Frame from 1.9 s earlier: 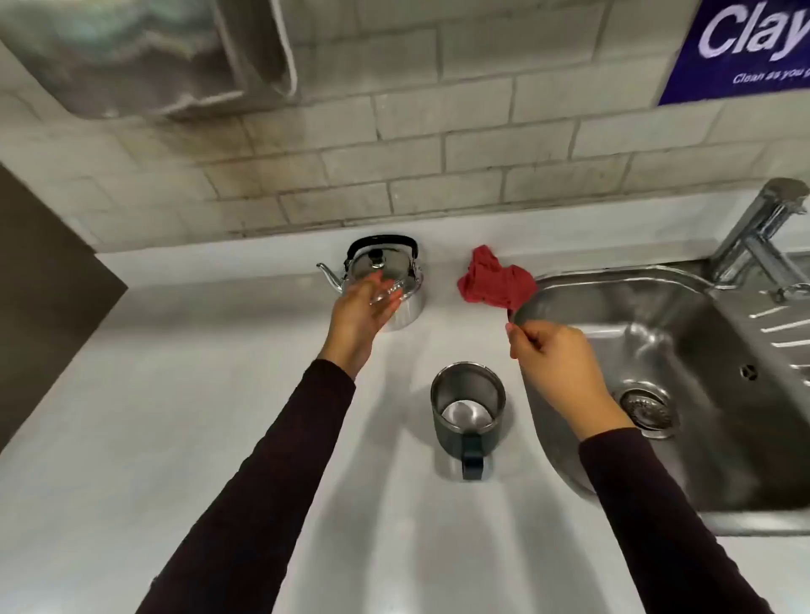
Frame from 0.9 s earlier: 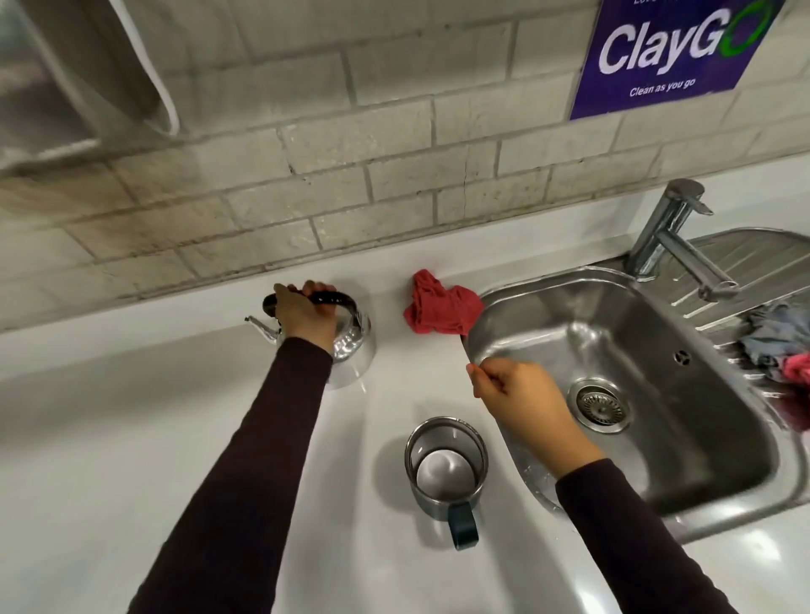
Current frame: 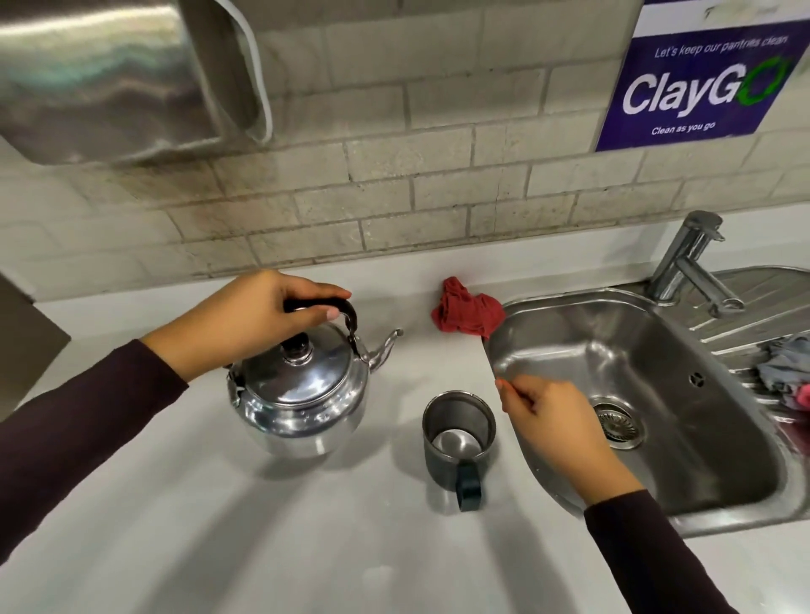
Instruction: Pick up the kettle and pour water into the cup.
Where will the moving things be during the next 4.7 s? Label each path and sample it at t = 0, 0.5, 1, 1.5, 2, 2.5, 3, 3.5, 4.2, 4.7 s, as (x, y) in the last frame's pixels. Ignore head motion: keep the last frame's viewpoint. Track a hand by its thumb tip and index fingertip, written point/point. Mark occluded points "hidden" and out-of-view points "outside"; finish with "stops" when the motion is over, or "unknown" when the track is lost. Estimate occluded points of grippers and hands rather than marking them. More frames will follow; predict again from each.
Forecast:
silver kettle with black handle: (300, 392) (299, 432) (293, 432) (278, 425) (259, 430) (255, 429) (254, 431) (248, 427) (270, 437) (317, 427)
left hand: (343, 310)/(361, 290) (409, 373)/(432, 355) (416, 366)/(433, 355) (404, 358)/(418, 352) (389, 362)/(403, 356) (384, 359)/(396, 354) (384, 360)/(396, 356) (380, 356)/(393, 353) (367, 361)/(386, 352) (336, 348)/(328, 352)
right hand: (500, 380)/(519, 408) (512, 396)/(542, 430) (515, 399)/(546, 432) (516, 395)/(546, 428) (517, 396)/(551, 431) (517, 398)/(551, 430) (513, 396)/(544, 428) (510, 394)/(546, 427) (510, 395)/(543, 426) (504, 390)/(540, 424)

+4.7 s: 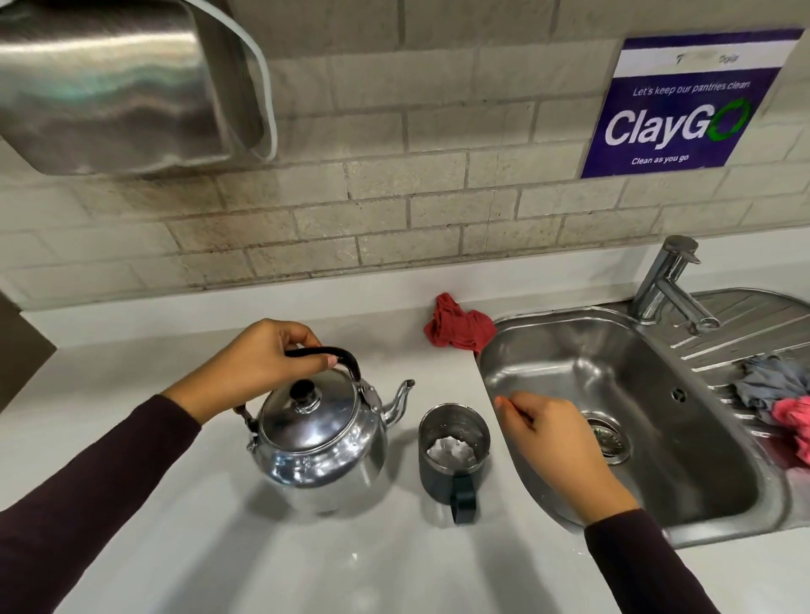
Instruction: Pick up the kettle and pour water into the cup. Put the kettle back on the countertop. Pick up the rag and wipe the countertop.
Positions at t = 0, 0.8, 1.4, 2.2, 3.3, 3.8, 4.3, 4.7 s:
silver kettle with black handle: (318, 437) (350, 346) (367, 335) stops
dark green steel mug: (453, 453) (453, 453) (453, 453) (453, 453) (453, 453) (451, 448) (439, 467) (369, 445)
red rag: (458, 327) (458, 327) (458, 327) (458, 327) (447, 323) (473, 359) (474, 412) (476, 419)
left hand: (337, 359)/(329, 363) (378, 289)/(345, 304) (388, 282)/(370, 287) (352, 285)/(350, 296) (371, 428)/(386, 440) (464, 501)/(474, 489) (428, 495)/(422, 532) (355, 480)/(350, 521)
right hand: (498, 401)/(532, 434) (482, 379)/(511, 406) (484, 376)/(507, 397) (480, 372)/(496, 395) (460, 311)/(465, 317) (504, 334)/(502, 340) (487, 406)/(493, 417) (446, 386)/(452, 360)

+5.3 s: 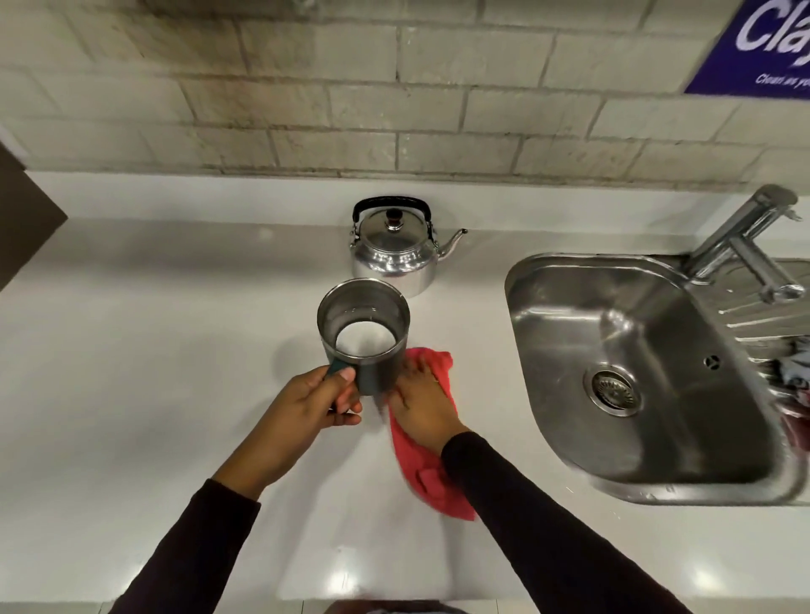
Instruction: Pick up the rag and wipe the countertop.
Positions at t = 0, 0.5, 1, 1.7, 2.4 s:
dark green steel mug: (363, 334) (357, 333) (361, 339) (444, 367) (459, 375)
red rag: (425, 437) (490, 442) (433, 481) (567, 440) (566, 327)
left hand: (347, 364)/(339, 403) (340, 362)/(329, 400) (343, 369)/(330, 406) (427, 392)/(415, 420) (407, 372)/(426, 405)
right hand: (389, 386)/(375, 370) (466, 400)/(446, 369) (390, 458)/(386, 454) (578, 449)/(576, 395) (583, 309)/(580, 300)

